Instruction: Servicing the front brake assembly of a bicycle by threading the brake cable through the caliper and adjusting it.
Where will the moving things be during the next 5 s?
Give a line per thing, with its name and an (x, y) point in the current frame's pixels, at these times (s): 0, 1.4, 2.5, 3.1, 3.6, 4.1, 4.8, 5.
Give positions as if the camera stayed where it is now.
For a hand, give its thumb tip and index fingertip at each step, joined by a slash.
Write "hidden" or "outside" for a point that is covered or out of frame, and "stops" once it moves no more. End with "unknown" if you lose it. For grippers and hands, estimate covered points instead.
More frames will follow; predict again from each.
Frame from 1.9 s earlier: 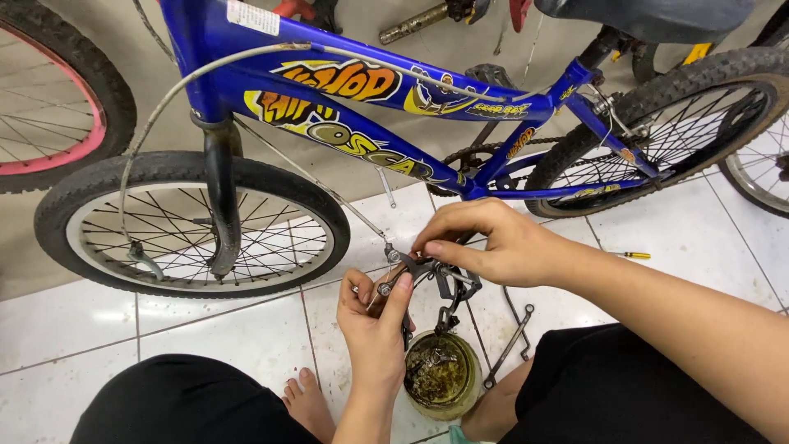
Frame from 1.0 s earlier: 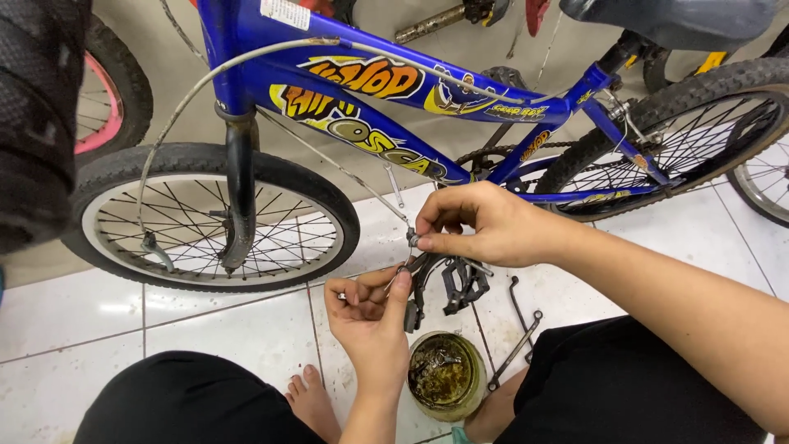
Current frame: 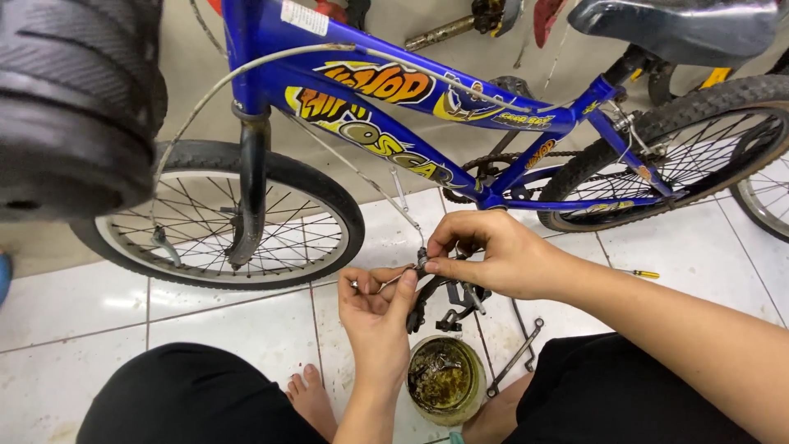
metal brake caliper: (436, 284) (435, 311) (442, 305) (437, 303) (436, 303) (433, 306) stops
grey front brake cable: (374, 186) (353, 211) stops
left hand: (408, 277)/(371, 289) (386, 252)/(348, 267) (389, 261)/(346, 266) (386, 255)/(343, 267) (390, 257)/(344, 265) (387, 256)/(353, 265) stops
right hand: (428, 270)/(432, 260) (422, 295)/(415, 295) (420, 299)/(412, 292) (416, 288)/(407, 287) (417, 286)/(405, 283) (416, 296)/(404, 291) stops

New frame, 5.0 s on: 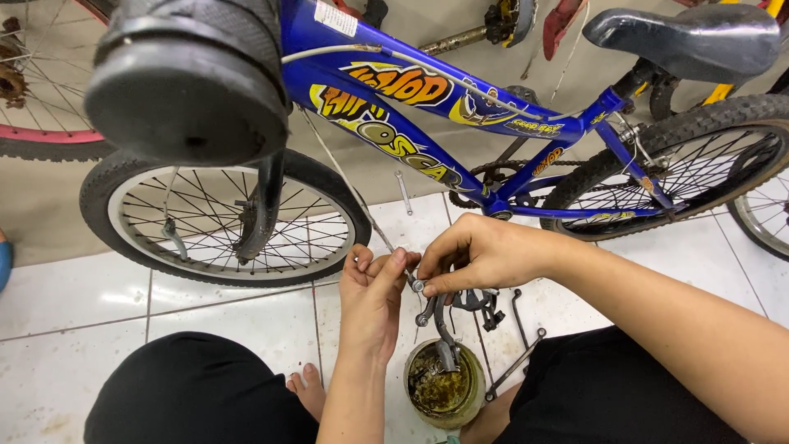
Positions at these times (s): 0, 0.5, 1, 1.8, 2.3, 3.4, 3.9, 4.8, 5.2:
metal brake caliper: (443, 305) (433, 291) (433, 279) (430, 284) (434, 284) (432, 287) (435, 286) (443, 281) (444, 280)
grey front brake cable: (367, 213) (385, 214) stops
left hand: (400, 251)/(367, 262) (367, 249)/(369, 259) (408, 369)/(394, 330) (420, 333)/(403, 322) (415, 336)/(408, 319) (416, 341)/(410, 327) (422, 337)/(415, 333) (427, 366)/(440, 343) (470, 356)/(456, 345)
right hand: (428, 290)/(415, 288) (429, 276)/(415, 272) (422, 268)/(420, 263) (417, 269)/(416, 261) (421, 269)/(418, 260) (418, 271)/(418, 264) (423, 272)/(423, 264) (432, 268)/(432, 263) (434, 266)/(434, 263)

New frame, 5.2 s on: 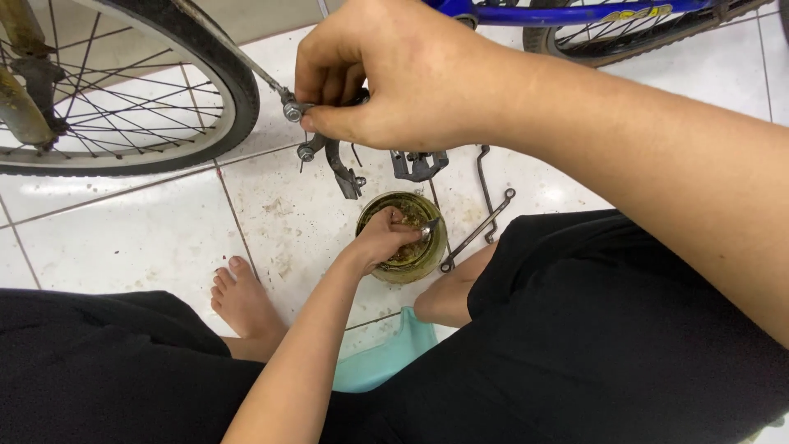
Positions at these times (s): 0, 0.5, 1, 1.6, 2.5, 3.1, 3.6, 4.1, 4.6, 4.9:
metal brake caliper: (333, 148) (331, 151) (318, 174) (306, 194) (281, 165) (191, 161) (178, 177) (160, 182) (95, 234) (89, 211)
left hand: (422, 234)/(407, 220) (348, 194)/(346, 183) (173, 180)/(129, 152) (252, 247)/(166, 235) (248, 219)/(133, 214) (133, 181)/(56, 236) (105, 185)/(49, 247) (67, 188)/(10, 252) (80, 190)/outside (59, 182)/outside
right hand: (309, 123)/(310, 117) (315, 122)/(303, 110) (299, 138)/(294, 135) (274, 168)/(280, 153) (254, 138)/(262, 124) (158, 107)/(180, 93) (159, 122)/(161, 112) (131, 121)/(141, 118) outside outside

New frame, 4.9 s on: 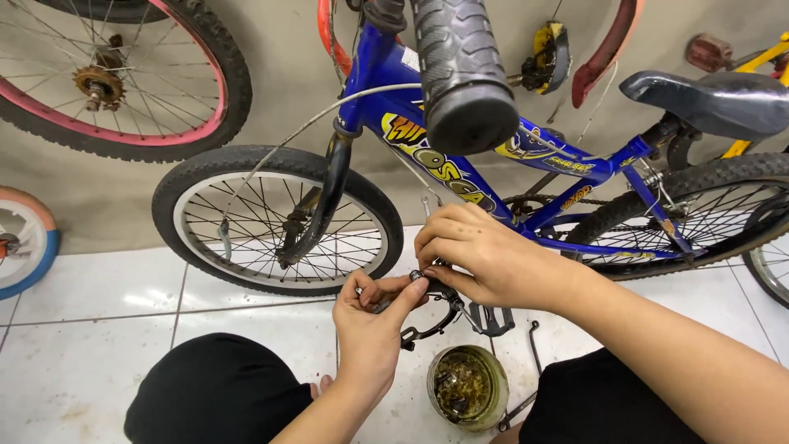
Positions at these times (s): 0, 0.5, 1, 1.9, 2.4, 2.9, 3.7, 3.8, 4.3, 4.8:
metal brake caliper: (444, 294) (442, 288) (425, 276) (452, 299) (448, 298) (441, 313) (455, 318) (458, 319) (460, 313) (452, 304)
grey front brake cable: (427, 187) (427, 187) (427, 187) (427, 187) (427, 187) (419, 223) (422, 232) stops
left hand: (420, 284)/(370, 304) (419, 283)/(372, 302) (409, 275)/(363, 303) (433, 287)/(396, 281) (432, 289)/(395, 286) (411, 250)/(369, 251) (421, 258)/(377, 254) (422, 259)/(380, 253) (424, 267)/(387, 266) (434, 289)/(395, 279)
right hand: (427, 274)/(424, 264) (432, 272)/(428, 260) (435, 270)/(424, 256) (451, 285)/(448, 281) (450, 286)/(447, 280) (441, 297)/(439, 299) (445, 299)/(450, 304) (446, 300)/(451, 306) (452, 294)/(454, 299) (451, 288)/(448, 286)

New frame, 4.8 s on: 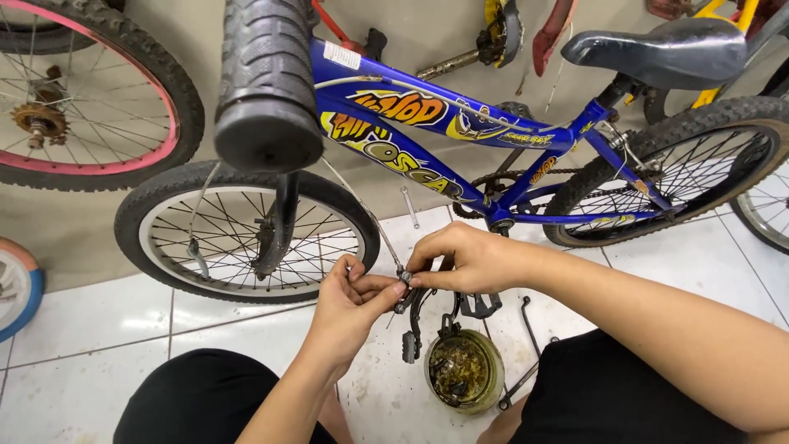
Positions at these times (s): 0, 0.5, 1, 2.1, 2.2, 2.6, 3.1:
metal brake caliper: (417, 298) (403, 306) (406, 300) (399, 300) (398, 301) (412, 305) (413, 310)
left hand: (399, 285)/(359, 280) (397, 286)/(363, 276) (396, 285)/(362, 277) (390, 281)/(359, 274) (388, 282)/(358, 274) (397, 289)/(366, 278) (388, 302)/(355, 278)
right hand: (412, 284)/(410, 282) (411, 279)/(416, 276) (411, 276)/(412, 277) (413, 291)/(410, 282) (433, 262)/(424, 260) (443, 262)/(403, 262) (440, 301)/(418, 310)

